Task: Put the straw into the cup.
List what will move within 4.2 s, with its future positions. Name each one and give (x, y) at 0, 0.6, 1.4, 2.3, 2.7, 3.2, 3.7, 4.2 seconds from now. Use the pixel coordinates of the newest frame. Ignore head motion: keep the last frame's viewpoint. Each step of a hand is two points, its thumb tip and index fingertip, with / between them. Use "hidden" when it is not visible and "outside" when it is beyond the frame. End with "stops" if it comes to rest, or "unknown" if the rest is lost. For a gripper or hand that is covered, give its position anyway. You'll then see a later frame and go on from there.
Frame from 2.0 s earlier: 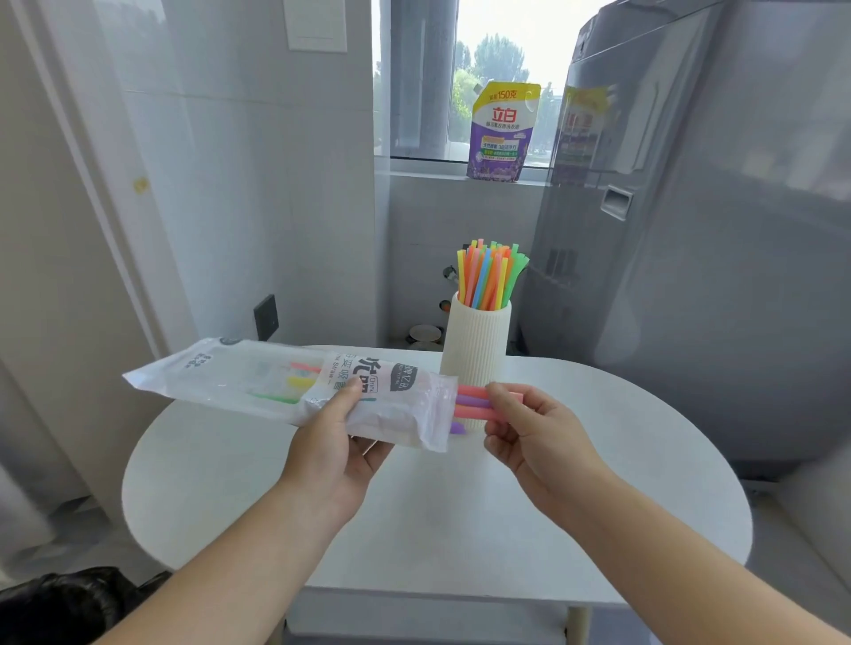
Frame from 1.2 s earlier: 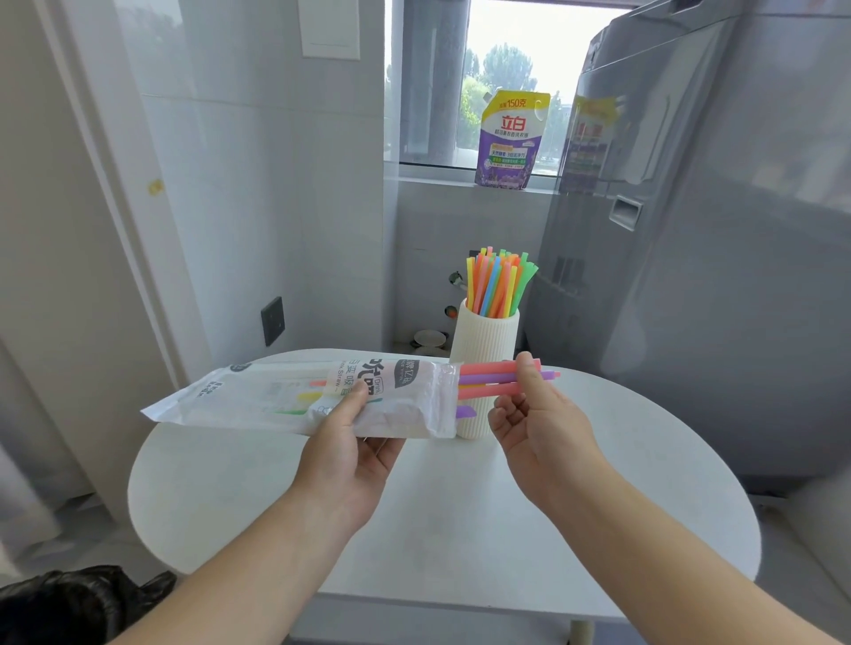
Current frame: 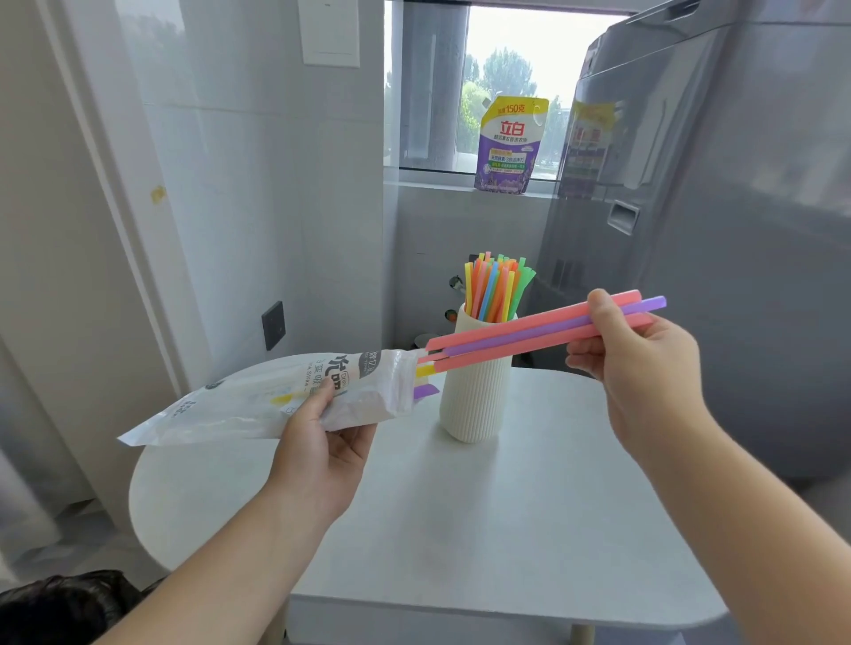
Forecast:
translucent white plastic straw package: (279, 399) (271, 399) (289, 394) (300, 397) (302, 398) (308, 396) stops
bunch of pink and purple straws: (545, 330) (593, 315) (543, 352) (565, 259) (541, 267) (494, 279) (485, 299) (485, 299)
bunch of yellow, green, purple and pink straws: (348, 394) (345, 391) (345, 401) (360, 406) stops
left hand: (343, 375)/(349, 365) (336, 375)/(341, 366) (357, 377)/(354, 367) (365, 382)/(360, 371) (367, 382)/(363, 369) (370, 383)/(367, 371) stops
right hand: (599, 292)/(582, 321) (648, 275)/(632, 305) (594, 312)/(584, 339) (597, 217)/(592, 241) (559, 226)/(558, 246) (478, 260)/(500, 266) (476, 278)/(475, 252) (517, 328)/(496, 338)

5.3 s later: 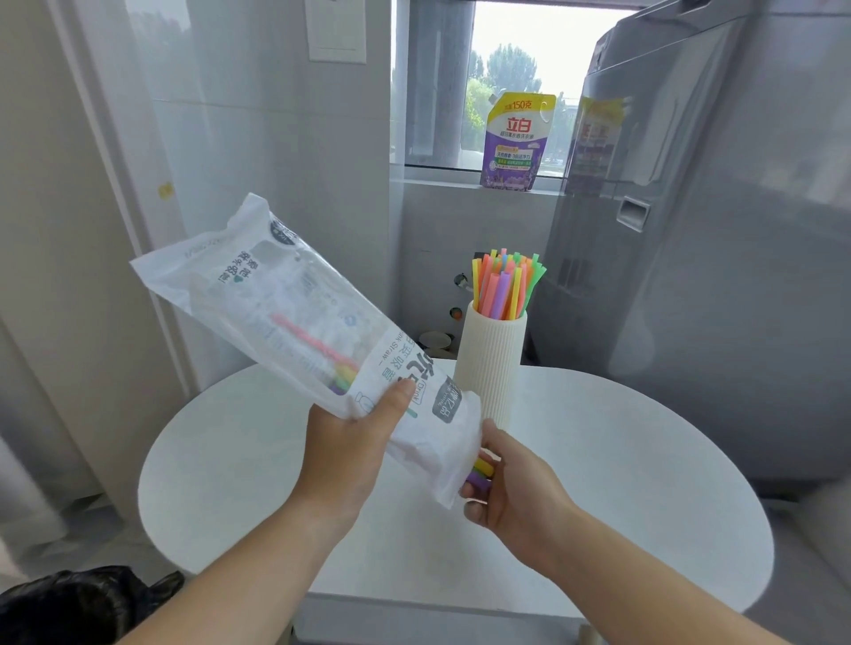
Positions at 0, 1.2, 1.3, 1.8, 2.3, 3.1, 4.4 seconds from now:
translucent white plastic straw package: (316, 339) (276, 396) (277, 396) (296, 393) (306, 395) (307, 394) (317, 392)
bunch of yellow, green, purple and pink straws: (406, 423) (580, 334) (603, 309) (632, 226) (581, 219) (540, 235) (531, 225)
left hand: (405, 383)/(393, 352) (339, 371)/(339, 360) (340, 372)/(340, 362) (354, 371)/(353, 365) (365, 379)/(362, 369) stops
right hand: (467, 430)/(452, 445) (627, 302)/(625, 310) (649, 273)/(646, 282) (663, 172)/(671, 188) (602, 161)/(606, 175) (547, 180)/(550, 190) (532, 176)/(540, 174)

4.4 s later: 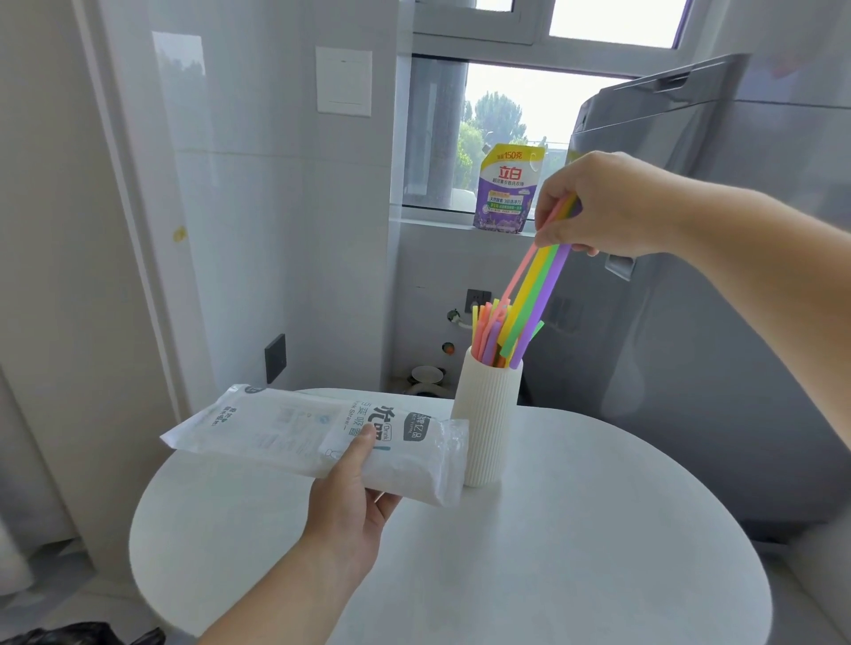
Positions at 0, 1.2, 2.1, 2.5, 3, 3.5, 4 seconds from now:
bunch of yellow, green, purple and pink straws: (535, 283) (523, 298) (510, 331) (503, 350) (544, 291) (542, 282) (516, 312)
right hand: (536, 240)/(543, 239) (511, 256)/(524, 251) (505, 292)/(511, 286) (492, 330)/(480, 305) (534, 248)/(548, 228) (543, 231)/(556, 224) (520, 250)/(517, 257)

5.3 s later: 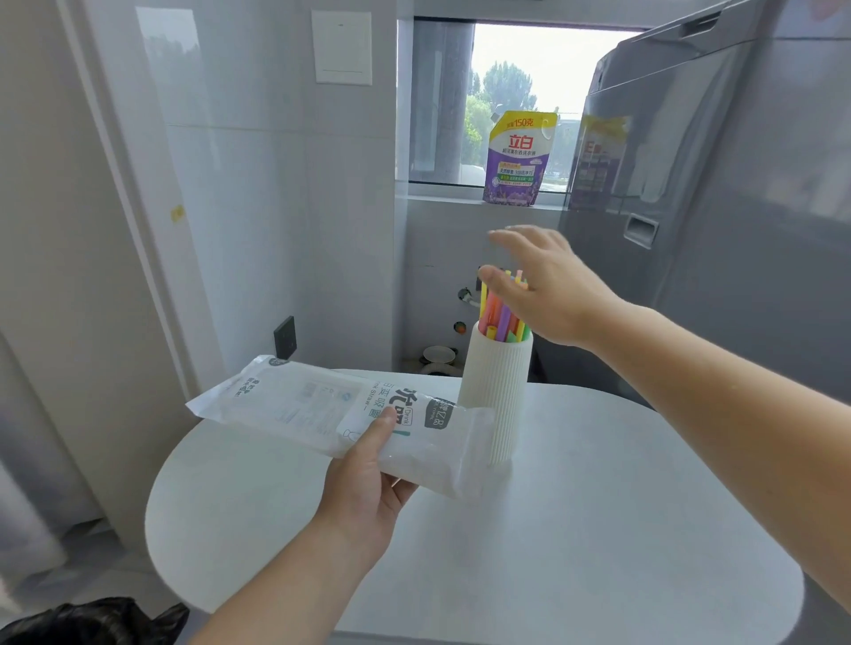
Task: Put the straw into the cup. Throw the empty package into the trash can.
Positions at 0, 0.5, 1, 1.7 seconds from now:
translucent white plastic straw package: (346, 419) (371, 452) outside outside
left hand: (401, 413)/(398, 399) (407, 441)/(420, 441) outside/(163, 618) outside
right hand: (485, 267)/(490, 235) (484, 451)/(460, 473) (235, 637)/outside outside

